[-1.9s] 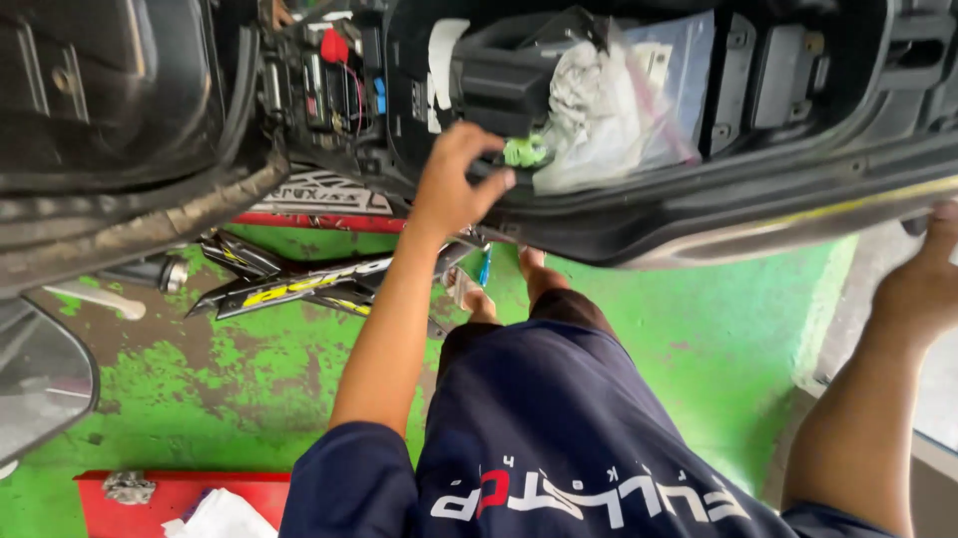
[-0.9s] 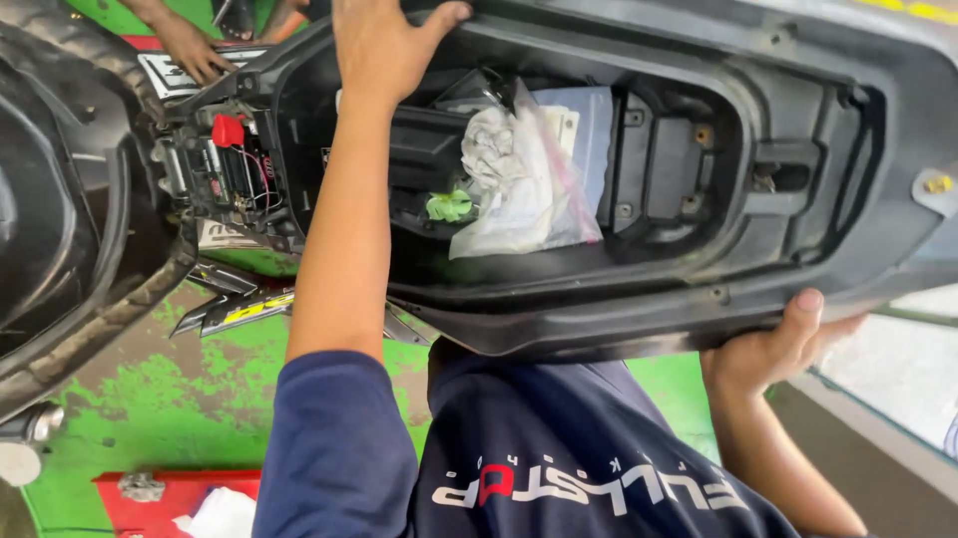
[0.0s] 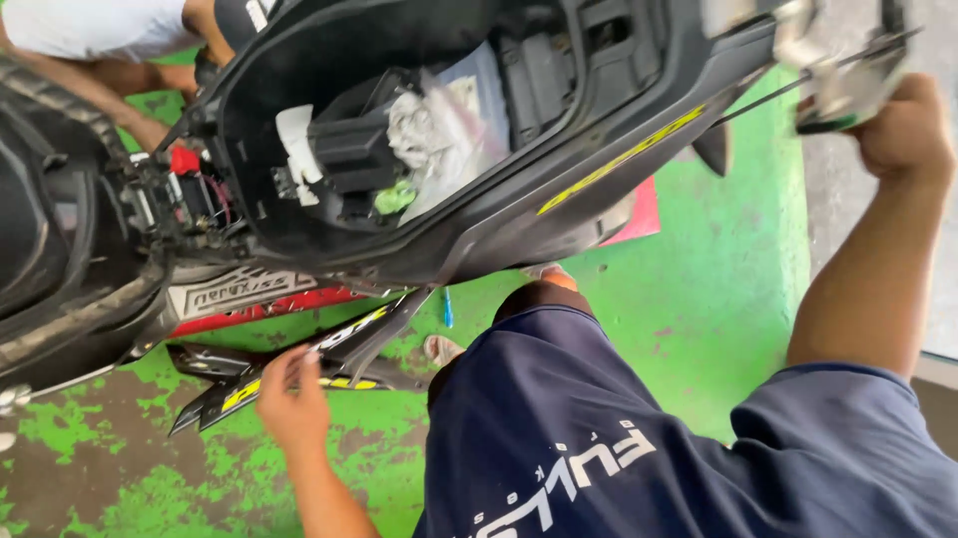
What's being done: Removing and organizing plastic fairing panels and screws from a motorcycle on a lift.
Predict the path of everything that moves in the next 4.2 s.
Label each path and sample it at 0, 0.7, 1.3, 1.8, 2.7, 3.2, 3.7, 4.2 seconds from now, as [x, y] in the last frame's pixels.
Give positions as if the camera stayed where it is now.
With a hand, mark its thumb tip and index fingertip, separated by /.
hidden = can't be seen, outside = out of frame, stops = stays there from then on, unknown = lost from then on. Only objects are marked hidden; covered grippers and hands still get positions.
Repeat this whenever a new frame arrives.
metal luggage rack: [846, 67] [809, 79] [820, 64] [834, 64] [817, 58] [785, 67] stops
grey scooter rear body with storage tub: [501, 127] [498, 86] [512, 79] [507, 89] [494, 84] [499, 90] [492, 100] [507, 82]
left hand: [314, 357]/[310, 349] [474, 181]/[461, 188] outside outside outside outside [577, 52]/[554, 58] [539, 29]/[534, 72]
right hand: [845, 105]/[839, 87] outside outside outside outside outside outside outside

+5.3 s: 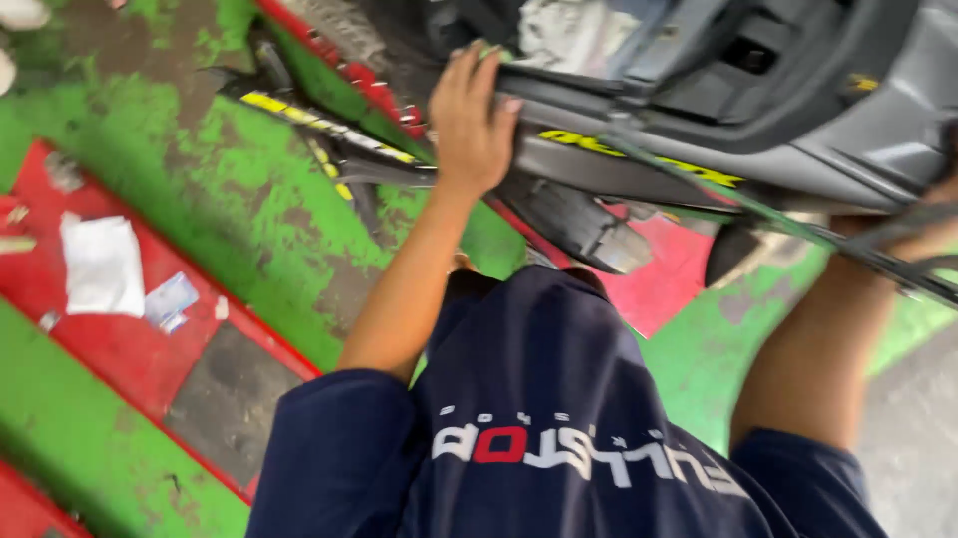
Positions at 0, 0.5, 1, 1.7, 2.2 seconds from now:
grey scooter rear body with storage tub: [711, 75] [640, 82] stops
left hand: [509, 111]/[493, 66] [415, 184]/[397, 165] [286, 332]/[294, 344] [242, 206]/[246, 216] [257, 136]/[261, 145]

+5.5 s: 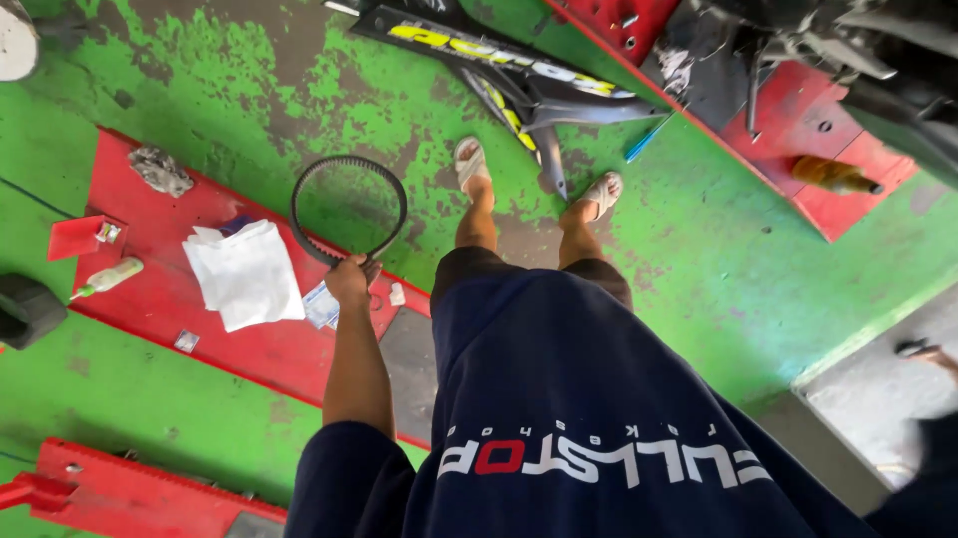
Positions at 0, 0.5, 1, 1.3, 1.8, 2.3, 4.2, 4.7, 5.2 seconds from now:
black toothed drive belt: [349, 211] [346, 187] [415, 115] stops
black fairing panel with yellow lettering: [509, 63] [509, 63] [509, 63] [505, 73] [517, 97] [536, 103] [595, 133] [607, 126] [618, 134]
left hand: [364, 252]/[360, 258] [329, 190]/[336, 202] [412, 163]/[408, 173] [508, 51]/[504, 44] [543, 41]/[540, 34] [550, 60]/[544, 52] unknown

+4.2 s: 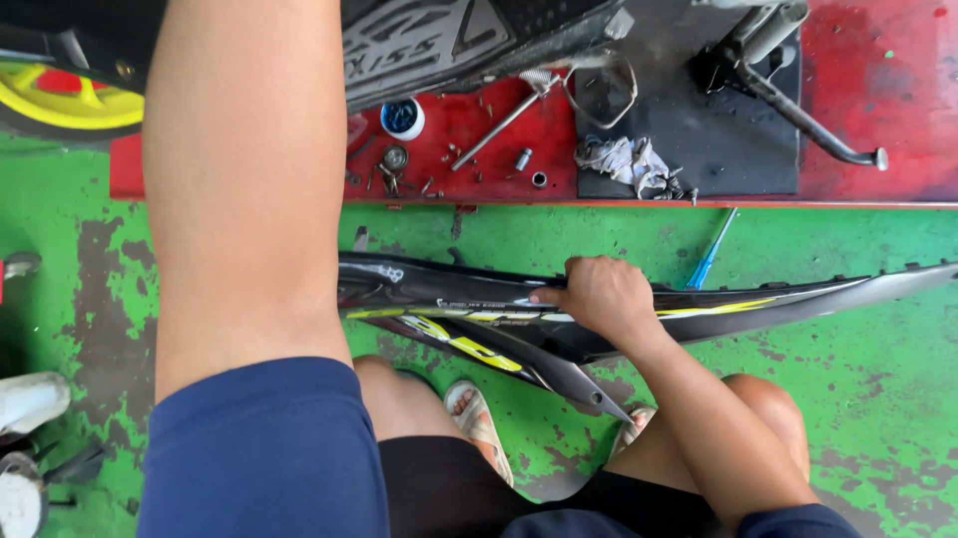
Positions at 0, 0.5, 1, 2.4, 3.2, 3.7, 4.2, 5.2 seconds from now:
black fairing panel with yellow lettering: [576, 306] [592, 287] [613, 290] [637, 341] [679, 350] [706, 340] [651, 341] [651, 341]
right hand: [534, 300]/[583, 294] [588, 246]/[639, 260] [583, 245]/[624, 254] [716, 302]/[744, 313] unknown

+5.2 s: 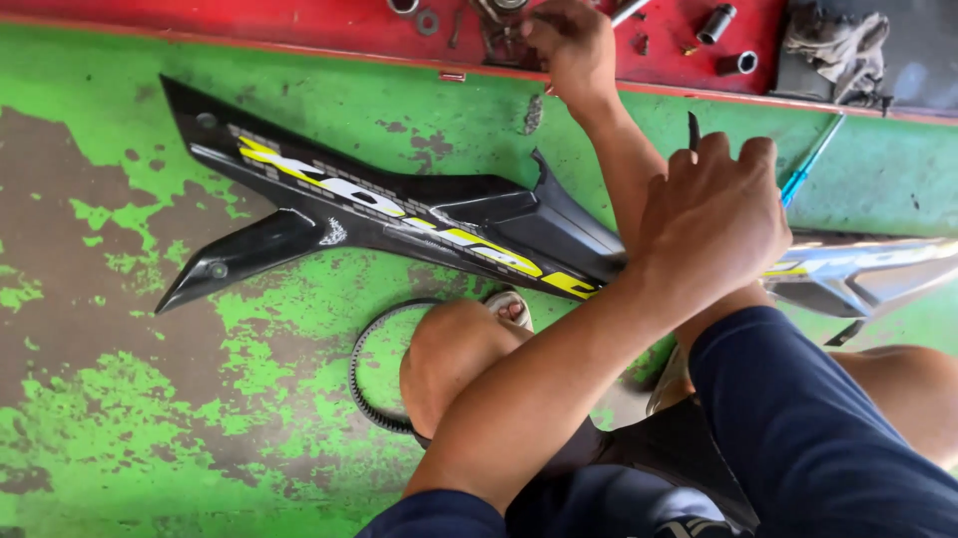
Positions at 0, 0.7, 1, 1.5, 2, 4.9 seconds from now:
left hand: [757, 196]/[749, 172] [763, 73]/[777, 99] [779, 70]/[788, 114] [833, 83]/[843, 136] [800, 114]/[804, 137] [609, 248]/[592, 260]
right hand: [533, 26]/[535, 18] [773, 101]/[772, 101] [588, 66]/[569, 57] [592, 54]/[591, 66] [567, 65]/[564, 64] [904, 397]/[855, 382]

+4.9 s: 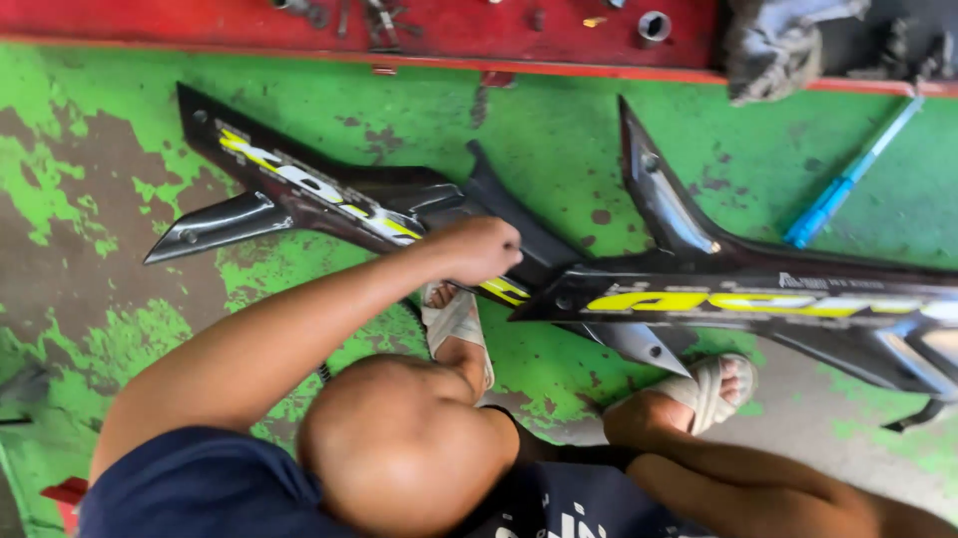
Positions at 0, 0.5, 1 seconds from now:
dark metal bolt: hidden [455, 202] [386, 137]
left hand: [520, 250]/[508, 261] [460, 161]/[486, 187] [342, 107]/[404, 96]
right hand: [774, 486]/[703, 447] [541, 23]/[557, 29] [445, 45]/[448, 54]

